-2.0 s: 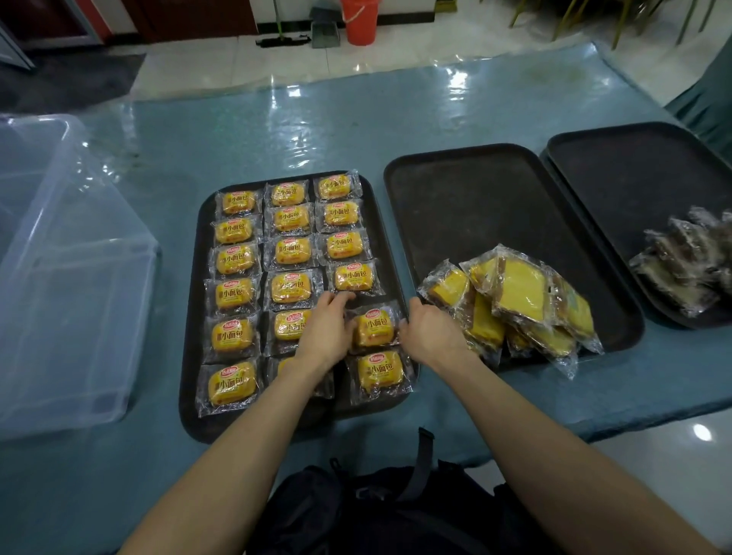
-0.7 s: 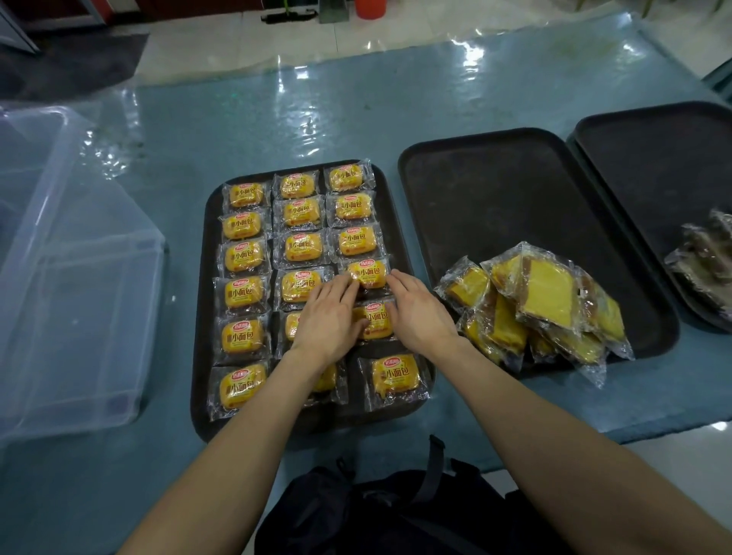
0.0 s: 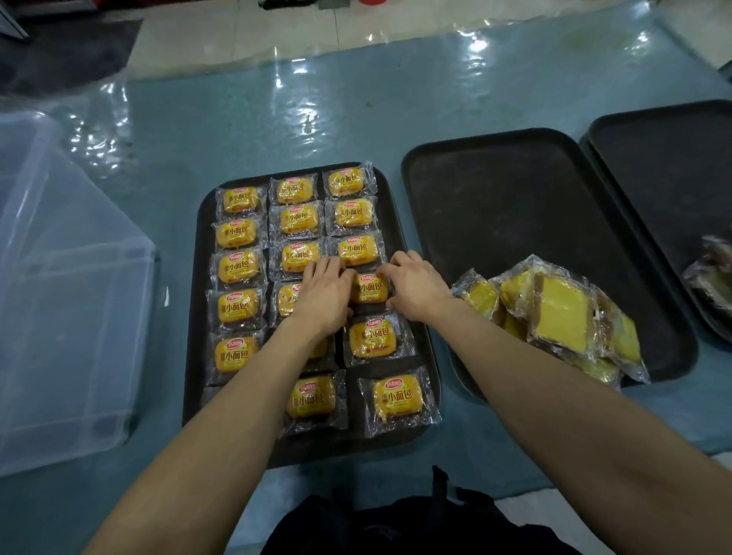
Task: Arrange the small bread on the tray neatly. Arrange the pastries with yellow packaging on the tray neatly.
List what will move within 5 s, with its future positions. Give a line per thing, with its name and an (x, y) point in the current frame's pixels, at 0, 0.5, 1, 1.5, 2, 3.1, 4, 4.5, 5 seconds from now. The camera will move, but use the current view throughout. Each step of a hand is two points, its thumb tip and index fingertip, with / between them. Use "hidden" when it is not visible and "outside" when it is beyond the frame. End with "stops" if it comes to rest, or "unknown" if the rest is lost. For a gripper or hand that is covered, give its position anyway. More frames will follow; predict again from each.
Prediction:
small bread packet with red logo: (398, 396) (398, 396) (398, 396) (396, 394) (386, 386) hidden (371, 381) stops
yellow pastry in clear wrapper: (563, 312) (563, 312) (563, 312) (563, 312) (563, 312) (559, 310) (539, 224) (532, 160) (537, 157)
left hand: (350, 310)/(348, 270) (352, 310)/(349, 270) (354, 308)/(352, 278) (384, 409)/(377, 366) (370, 401)/(360, 365) (532, 323)/(493, 332) (528, 256)/(506, 218) (515, 184)/(504, 159) (508, 219)/(494, 234)
right hand: (388, 300)/(380, 267) (389, 299)/(380, 264) (403, 311)/(404, 298) (409, 398)/(409, 360) (407, 394)/(398, 356) (584, 282)/(571, 256) (556, 247)/(559, 212) (552, 178)/(559, 159) (541, 219)/(541, 223)

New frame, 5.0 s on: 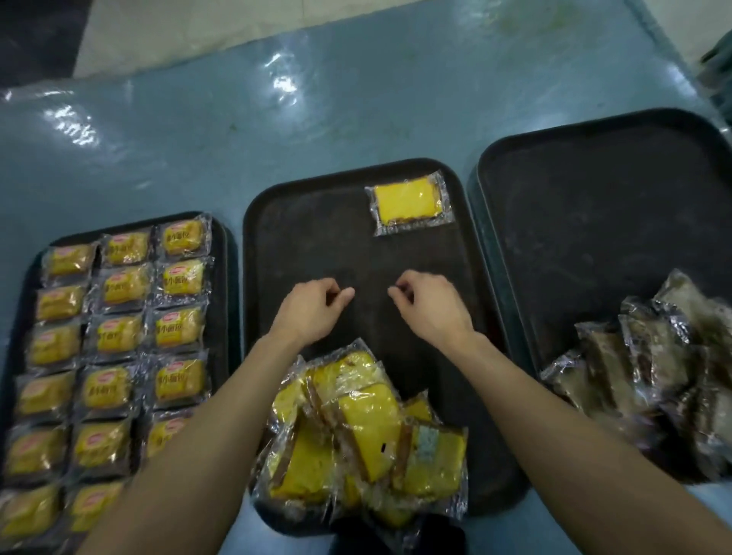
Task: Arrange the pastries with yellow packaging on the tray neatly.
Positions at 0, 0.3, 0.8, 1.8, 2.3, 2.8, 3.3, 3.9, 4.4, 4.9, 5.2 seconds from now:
yellow pastry in clear wrapper: (343, 375) (347, 366) (326, 315) (312, 253) (301, 247) (296, 222) stops
yellow pastry in clear wrapper: (288, 400) (288, 400) (288, 400) (288, 400) (288, 400) (288, 400) (288, 400) (283, 334) (350, 318) (390, 296) (399, 302)
left hand: (352, 289)/(341, 303) (344, 352)/(325, 371) (315, 340)/(281, 296) (306, 283)/(290, 277) (278, 283)/(278, 265) (283, 248)/(268, 232) (302, 324)/(294, 325) (265, 287)/(264, 290) (322, 342)/(303, 302) (358, 314)/(362, 278) (363, 294)/(361, 283)
right hand: (393, 287)/(400, 289) (384, 335)/(381, 349) (362, 337)/(375, 310) (353, 261)/(355, 232) (306, 277)/(325, 217) (326, 238)/(334, 213) (351, 292)/(357, 267) (374, 356)/(368, 346) (371, 346)/(394, 309) (409, 319)/(435, 282) (437, 303)/(449, 320)

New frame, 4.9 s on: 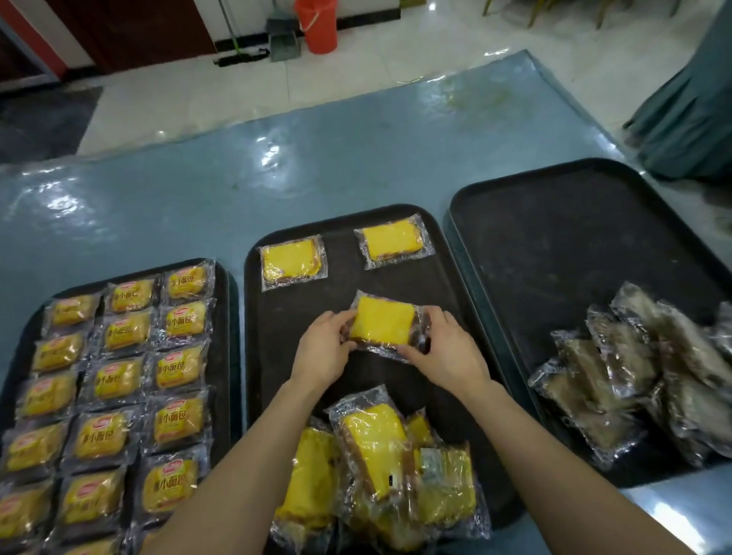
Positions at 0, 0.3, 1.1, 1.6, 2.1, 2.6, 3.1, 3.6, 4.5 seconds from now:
yellow pastry in clear wrapper: (383, 322) (392, 327) (412, 303) (411, 285) stops
yellow pastry in clear wrapper: (375, 445) (375, 445) (375, 445) (375, 445) (375, 443) (345, 375) (336, 355) (319, 340) (296, 307)
left hand: (354, 344)/(356, 310) (358, 324)/(356, 313) (393, 332)/(377, 295) (387, 318)/(373, 279) (369, 395)/(359, 410) (313, 346)/(281, 322) (338, 395)/(305, 341) (308, 369)/(287, 334) (284, 336)/(263, 305)
right hand: (403, 342)/(423, 308) (427, 326)/(439, 341) (441, 319)/(452, 309) (441, 310)/(453, 293) (401, 375)/(393, 383) (384, 383)/(373, 393) (371, 372)/(372, 323) (347, 355)/(355, 319) (321, 323)/(327, 289)

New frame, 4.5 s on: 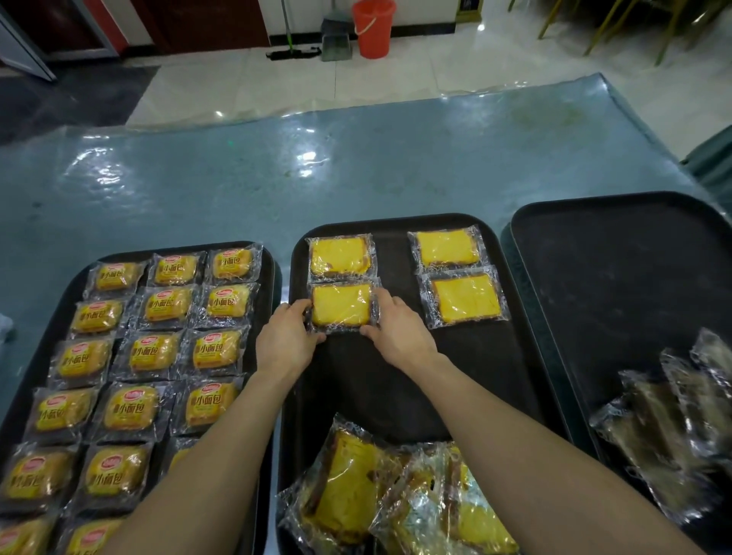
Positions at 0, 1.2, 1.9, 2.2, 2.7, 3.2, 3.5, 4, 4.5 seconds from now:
yellow pastry in clear wrapper: (480, 509) (486, 497) (489, 434) (491, 411) (480, 366) (476, 350) stops
yellow pastry in clear wrapper: (347, 485) (347, 485) (347, 485) (347, 485) (347, 485) (347, 485) (347, 485) (355, 477) (334, 434)
left hand: (324, 332)/(306, 298) (423, 474)/(449, 452) (515, 492)/(433, 417) (482, 460)/(445, 371) (460, 403)/(433, 346) (456, 389)/(431, 335) (400, 388)/(388, 363) (329, 457)/(310, 438) (312, 404)/(300, 373)
right hand: (364, 325)/(375, 290) (513, 537)/(487, 462) (533, 457)/(528, 388) (528, 429)/(526, 383) (518, 393)/(515, 357) (514, 377)/(513, 342) (508, 404)/(512, 386) (419, 444)/(421, 409) (395, 427)/(400, 404)

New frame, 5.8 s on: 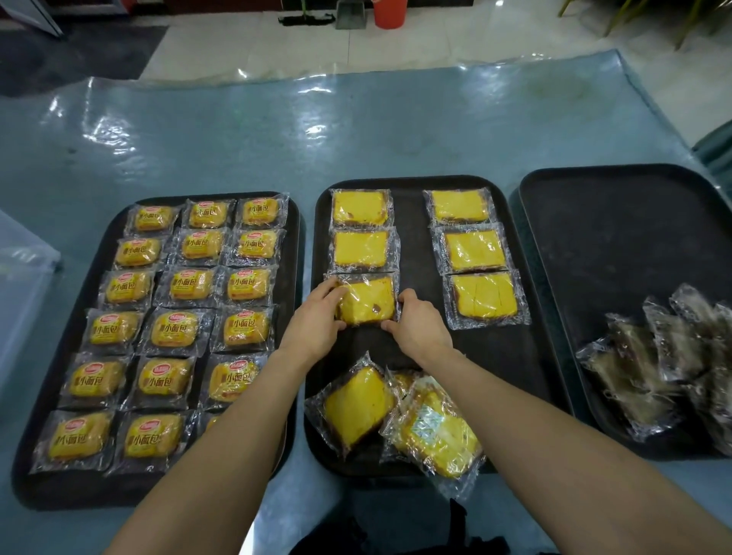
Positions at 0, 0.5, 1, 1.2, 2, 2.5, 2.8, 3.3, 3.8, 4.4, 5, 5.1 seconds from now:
yellow pastry in clear wrapper: (438, 433) (438, 433) (431, 427) (419, 430) (371, 390) (412, 365) (415, 390) (430, 390) (465, 395) (495, 370) (500, 362) (500, 362)
yellow pastry in clear wrapper: hidden hidden (443, 379) (430, 388) (359, 379) stops
left hand: (342, 324)/(342, 284) (360, 337)/(355, 323) (430, 388)/(400, 385) (426, 413)/(403, 378) (328, 347)/(342, 352) (375, 371)/(372, 332) (375, 381)/(396, 344) (423, 442)/(409, 354) (433, 422)/(429, 357) (461, 396)/(464, 348) (433, 355)/(426, 321) (383, 345)/(379, 322)
right hand: (386, 321)/(404, 303) (437, 336)/(446, 325) (468, 380)/(471, 385) (449, 384)/(456, 387) (364, 436)/(373, 368) (424, 375)/(419, 365) (432, 387)/(434, 444) (456, 410)/(460, 364) (480, 444)/(498, 370) (535, 395)/(521, 357) (492, 366)/(497, 336) (455, 365)/(457, 347)

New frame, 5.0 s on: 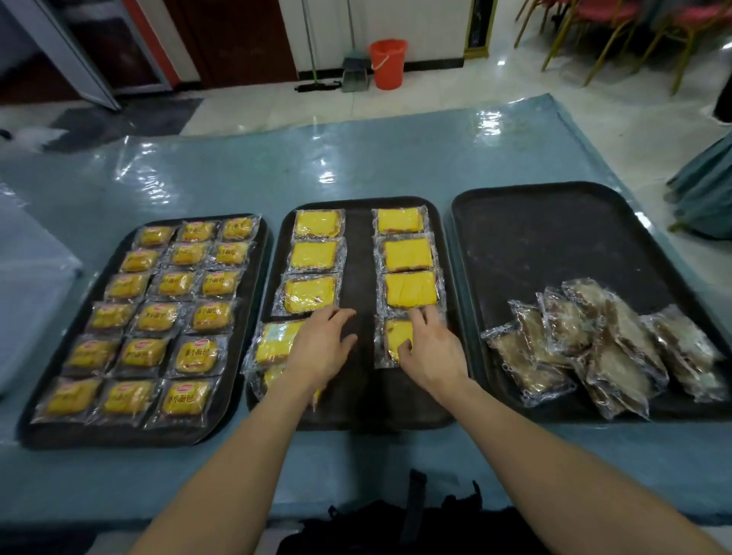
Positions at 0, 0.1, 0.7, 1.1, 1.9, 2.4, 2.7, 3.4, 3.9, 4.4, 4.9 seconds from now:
yellow pastry in clear wrapper: (309, 370) (309, 370) (319, 362) (326, 358) (308, 372) (279, 365) (267, 359) (268, 368) (340, 392) (420, 392) (420, 386)
left hand: (355, 333)/(352, 307) (311, 323)/(312, 307) (288, 352)/(285, 318) (293, 352)/(285, 328) (282, 375)/(275, 363) (249, 388)/(243, 359) (238, 360)/(229, 319) (254, 405)/(242, 348) (318, 420)/(316, 371) (396, 416)/(394, 375) (396, 414)/(392, 383)
right hand: (405, 343)/(411, 319) (372, 341)/(377, 328) (315, 371)/(339, 353) (347, 354)/(357, 352) (319, 375)/(360, 342) (316, 379)/(343, 337) (305, 381)/(302, 400) (277, 392)/(302, 346) (349, 407)/(372, 376) (440, 407)/(450, 368) (441, 403)/(446, 367)

